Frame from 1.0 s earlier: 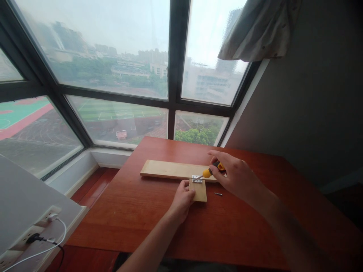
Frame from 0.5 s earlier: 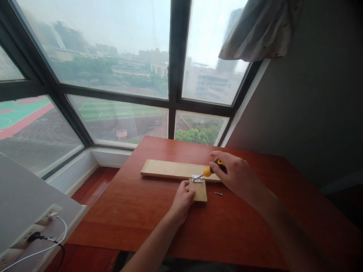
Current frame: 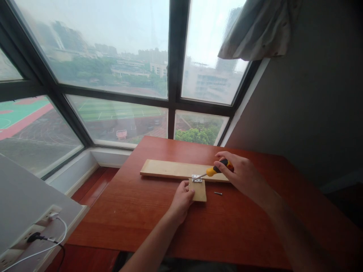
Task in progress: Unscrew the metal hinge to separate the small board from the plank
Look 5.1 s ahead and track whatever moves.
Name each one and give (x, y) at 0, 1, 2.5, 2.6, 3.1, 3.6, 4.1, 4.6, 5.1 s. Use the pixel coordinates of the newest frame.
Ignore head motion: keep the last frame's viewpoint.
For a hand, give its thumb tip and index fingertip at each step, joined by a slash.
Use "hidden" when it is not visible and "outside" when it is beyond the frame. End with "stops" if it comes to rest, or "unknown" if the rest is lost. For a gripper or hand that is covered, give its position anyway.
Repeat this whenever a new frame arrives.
right hand: (217, 163)/(215, 158) (224, 168)/(220, 156) (224, 166)/(224, 154) (225, 168)/(222, 154) (227, 162)/(222, 151) (225, 163)/(222, 150) (227, 169)/(222, 150) (224, 164)/(223, 151) (223, 162)/(223, 150)

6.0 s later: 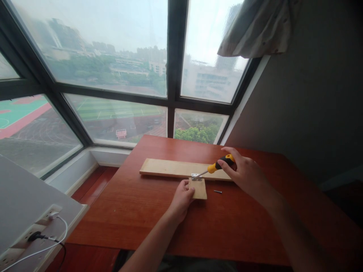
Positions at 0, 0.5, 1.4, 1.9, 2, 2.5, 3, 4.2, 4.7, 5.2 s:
yellow and black screwdriver: (215, 167) (216, 168) (220, 170) (218, 170) (217, 169) (217, 169) (218, 169) (209, 167) stops
right hand: (221, 162)/(222, 150) (222, 162)/(219, 154) (231, 169)/(226, 154) (226, 166)/(225, 154) (224, 167)/(223, 155) (227, 166)/(226, 161) (230, 172)/(226, 163) (215, 161)/(210, 151) (214, 164)/(208, 149) (211, 162)/(208, 147)

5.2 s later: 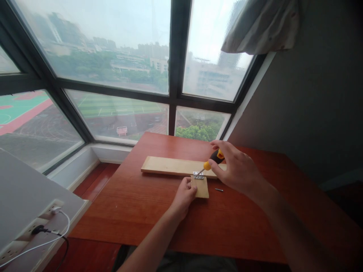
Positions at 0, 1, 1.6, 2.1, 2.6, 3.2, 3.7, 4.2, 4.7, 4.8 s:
right hand: (213, 160)/(211, 145) (211, 157)/(210, 147) (215, 158)/(211, 146) (218, 158)/(214, 148) (219, 159)/(217, 150) stops

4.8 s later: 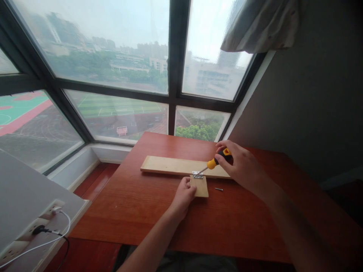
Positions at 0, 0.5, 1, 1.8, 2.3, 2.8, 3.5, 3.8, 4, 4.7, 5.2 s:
yellow and black screwdriver: (214, 162) (214, 163) (214, 162) (214, 162) (215, 161) (215, 161) (222, 157) (227, 172) (209, 169) (200, 175) (200, 175)
right hand: (219, 157)/(217, 149) (219, 156)/(218, 153) (220, 156)/(218, 151) (223, 159)/(218, 146) (223, 159)/(218, 147) (223, 159)/(218, 144) (230, 154)/(227, 143) (218, 161)/(213, 157) (198, 165)/(203, 170) (198, 176)/(197, 177) (197, 176)/(196, 176)

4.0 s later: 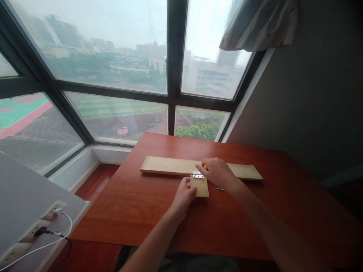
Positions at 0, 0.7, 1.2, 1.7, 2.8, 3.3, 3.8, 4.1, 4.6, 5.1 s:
yellow and black screwdriver: (209, 169) (200, 175) (200, 175) (201, 173) (201, 176) (200, 173) (200, 168) (213, 178) (202, 167) (222, 175)
metal screw: (195, 176) (194, 176) (194, 176) (193, 176) hidden hidden hidden hidden (195, 174) (208, 175)
right hand: (198, 164)/(203, 170) (198, 176)/(197, 177) (198, 176)/(196, 176) (193, 172)/(198, 175) (198, 177)/(195, 177) (197, 174)/(193, 174) (197, 171)/(192, 171) (197, 171)/(193, 171) (196, 170)/(194, 170) (211, 173)/(210, 173)

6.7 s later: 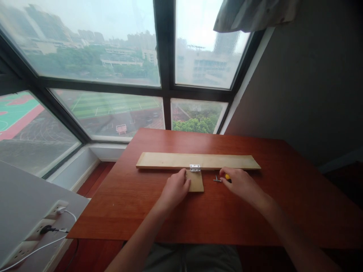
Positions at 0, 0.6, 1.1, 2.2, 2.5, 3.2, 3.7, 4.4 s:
yellow and black screwdriver: (229, 178) (247, 178) (223, 151) (200, 146) (199, 145) stops
small wooden board: (195, 181) (196, 181) (182, 184) (177, 184) stops
left hand: (190, 179)/(190, 177) (196, 192)/(203, 186) (181, 197)/(191, 189) (187, 169)/(184, 158) (187, 169)/(183, 157) (187, 166)/(183, 156) stops
right hand: (223, 178)/(221, 178) (232, 161)/(227, 144) (221, 133)/(221, 126) (199, 127)/(201, 129) (197, 129)/(197, 129) (193, 129)/(197, 129) stops

